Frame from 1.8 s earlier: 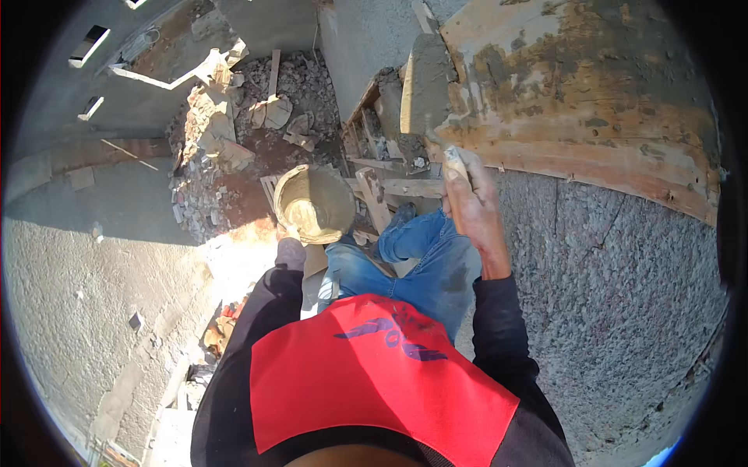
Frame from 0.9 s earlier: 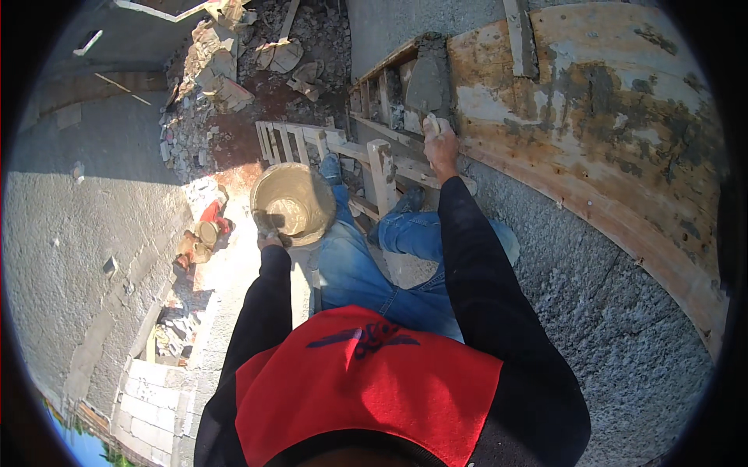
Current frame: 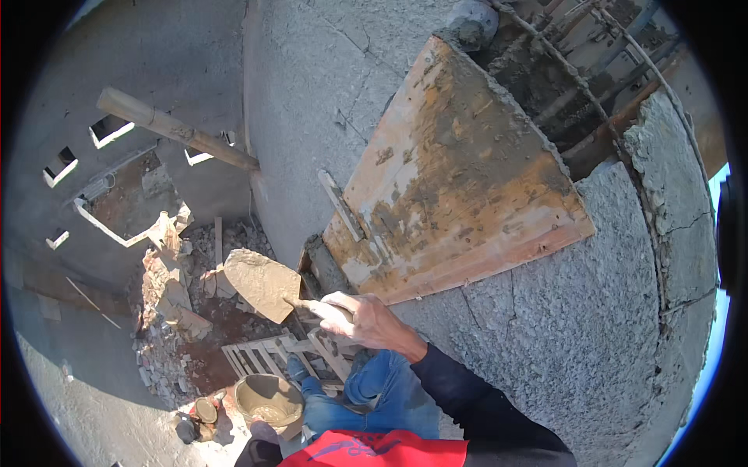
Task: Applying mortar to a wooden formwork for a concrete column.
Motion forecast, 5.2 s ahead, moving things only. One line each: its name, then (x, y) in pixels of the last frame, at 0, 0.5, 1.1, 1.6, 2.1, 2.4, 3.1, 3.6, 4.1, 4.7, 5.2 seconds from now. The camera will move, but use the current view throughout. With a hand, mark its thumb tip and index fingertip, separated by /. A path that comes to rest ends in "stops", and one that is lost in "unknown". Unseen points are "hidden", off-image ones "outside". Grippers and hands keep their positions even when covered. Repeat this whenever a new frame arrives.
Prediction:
steel trowel with wooden handle: (278, 294) (412, 240) (357, 315) (332, 315) (317, 307) (309, 303) (312, 295) (311, 296) (311, 297) (324, 277) (372, 333)
mortar-stained plastic bucket: (269, 404) (257, 353) (206, 309) hidden hidden hidden hidden hidden hidden hidden hidden
mortar-stained plastic bucket: (206, 410) (206, 410) (206, 410) (206, 410) (206, 410) (206, 410) (206, 410) (225, 379) (235, 350) (296, 354) (322, 333)
left hand: (260, 383)/(260, 377) (261, 363)/(255, 358) (190, 335)/(182, 333) (303, 396)/(298, 392) (254, 377)/(249, 372) (252, 388)/(247, 384) (256, 400)/(248, 404) (241, 412)/(222, 412) (254, 391)/(258, 396) (311, 367)/(316, 382) (347, 346)/(346, 349)
right hand: (327, 325)/(328, 301) (456, 302)/(446, 279) (379, 346)/(382, 339) (345, 348)/(350, 343) (327, 333)/(333, 326) (318, 324)/(325, 316) (317, 320)/(327, 311) (317, 322)/(325, 315) (319, 326)/(326, 318) (338, 314)/(347, 309) (393, 353)/(394, 345)

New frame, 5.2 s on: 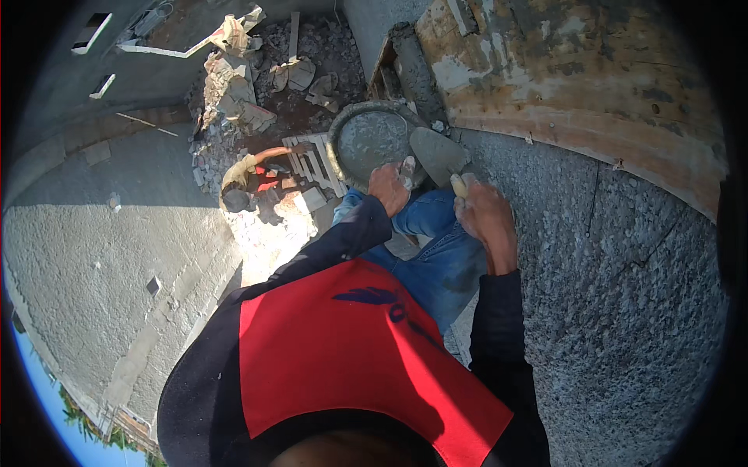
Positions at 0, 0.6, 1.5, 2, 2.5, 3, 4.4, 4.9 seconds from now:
steel trowel with wooden handle: (444, 163) (440, 161) (397, 170) (399, 196) hidden (491, 135) hidden (478, 115)
mortar-stained plastic bucket: (376, 144) (375, 145) (359, 148) (364, 162) (379, 158) (372, 153) (333, 196) (315, 231)
left hand: (407, 169)/(406, 171) (342, 152)/(330, 147) (349, 167)/(353, 153) (358, 141)/(361, 135) (351, 150)/(353, 150) (339, 155)/(340, 151) (300, 182)/(296, 162) (310, 201)/(298, 173)
right hand: (460, 199)/(465, 190) (452, 178)/(455, 179) (401, 204)/(412, 197) (443, 251)/(459, 236) unknown

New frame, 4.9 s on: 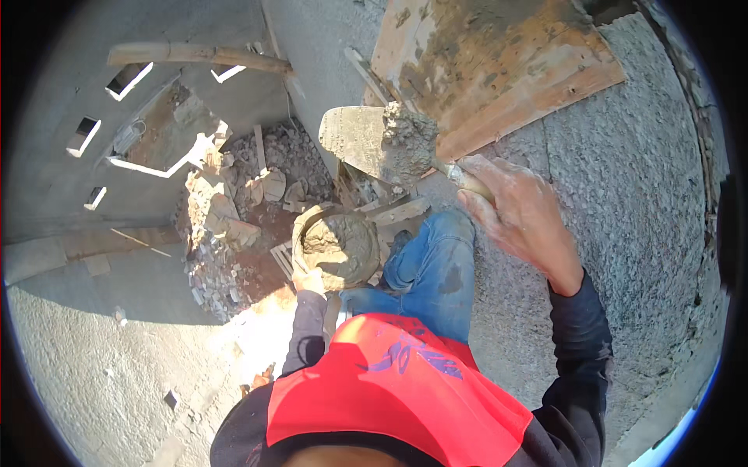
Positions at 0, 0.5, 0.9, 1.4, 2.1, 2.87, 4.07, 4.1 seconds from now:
steel trowel with wooden handle: (403, 149) (347, 255) (365, 235) hidden (376, 219) (361, 224) (356, 249) (351, 247)
mortar-stained plastic bucket: (335, 248) (340, 247) (336, 232) (338, 230) (350, 230) (338, 228) (349, 235) (346, 234)
left hand: (320, 271)/(306, 251) (330, 275)/(321, 248) (318, 263)/(307, 239) (314, 253)/(306, 235) (334, 258)/(326, 233) (313, 250)/(301, 228) (337, 264)/(327, 236) (335, 265)/(325, 237)
right hand: (475, 194)/(477, 170) (371, 266)/(374, 255) (418, 255)/(422, 238) unknown

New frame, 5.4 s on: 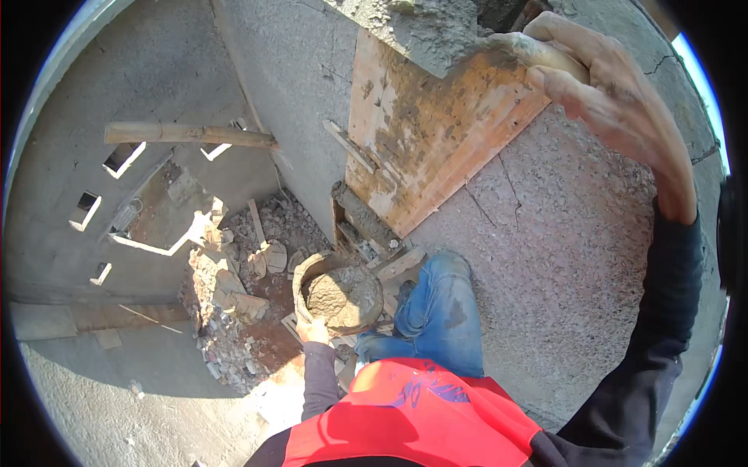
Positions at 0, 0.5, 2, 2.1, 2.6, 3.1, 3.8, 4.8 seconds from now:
steel trowel with wooden handle: (444, 37) (354, 297) (374, 241) (364, 262) (348, 293) (412, 173) (397, 230) (360, 246)
mortar-stained plastic bucket: (338, 294) (343, 282) (339, 277) (339, 282) (339, 280) (343, 257) (350, 267) (343, 278)
left hand: (319, 318)/(301, 296) (340, 310)/(324, 287) (324, 306)/(309, 287) (333, 307)/(317, 285) (327, 312)/(310, 289) (320, 291)/(305, 270) (334, 298)/(319, 275) (320, 303)/(309, 280)
right hand: (540, 81)/(539, 59) (377, 302)/(377, 295) (409, 252)/(403, 242) (391, 268)/(389, 262) (385, 304)/(380, 287) (557, 183)/(525, 166) (433, 233)/(436, 220) (450, 255)/(448, 230)

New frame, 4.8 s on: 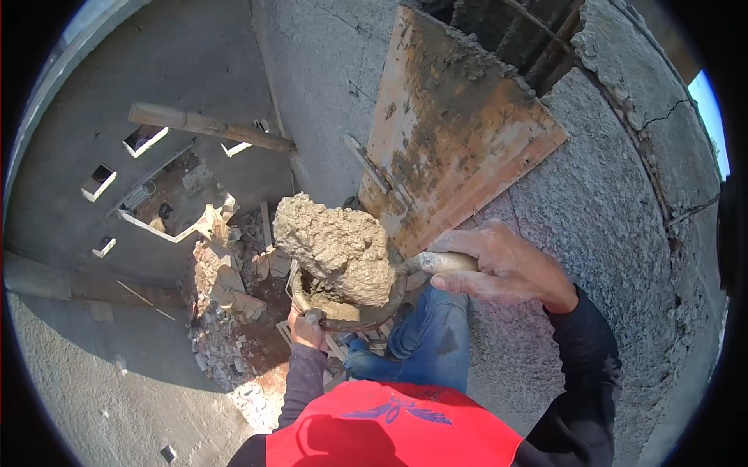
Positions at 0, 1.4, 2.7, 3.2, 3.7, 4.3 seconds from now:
steel trowel with wooden handle: (365, 259) (373, 275) (528, 33) (388, 245) (382, 275) (363, 280)
mortar-stained plastic bucket: (345, 292) (344, 284) (363, 257) (361, 269) (352, 277) (353, 263)
left hand: (320, 312)/(313, 289) (332, 313)/(321, 286) (331, 293)/(321, 266) (337, 302)/(327, 274) (336, 308)/(323, 280) (317, 305)/(306, 276)
right hand: (446, 277)/(447, 255) (389, 281)/(393, 278) (599, 72)/(586, 96) (427, 274)/(424, 260) (390, 279)/(390, 274) (403, 310)/(401, 293)

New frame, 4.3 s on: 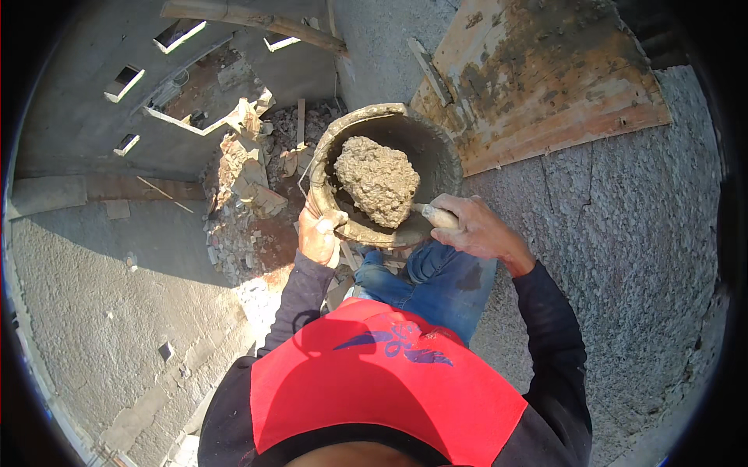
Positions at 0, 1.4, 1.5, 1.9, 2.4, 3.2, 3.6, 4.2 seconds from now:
steel trowel with wooden handle: (395, 194) (375, 194) (401, 143) (377, 210) (408, 144) (428, 173) (486, 98) outside
mortar-stained plastic bucket: (386, 174) (375, 175) (369, 174) (381, 179) (391, 154) (393, 153) (404, 124) (381, 169)
left hand: (338, 215)/(330, 181) (350, 206)/(341, 173) (349, 209)/(340, 174) (348, 212)/(340, 174) (340, 193)/(332, 152) (358, 181)/(351, 154) (368, 140)/(363, 121) (345, 195)/(339, 172)
right hand: (433, 236)/(434, 216) (415, 201)/(414, 194) (425, 179)/(426, 177) (406, 216)/(408, 203) (475, 208)/(473, 184) (461, 195)/(463, 181) (519, 135)/(508, 127) (662, 93)/(629, 58)

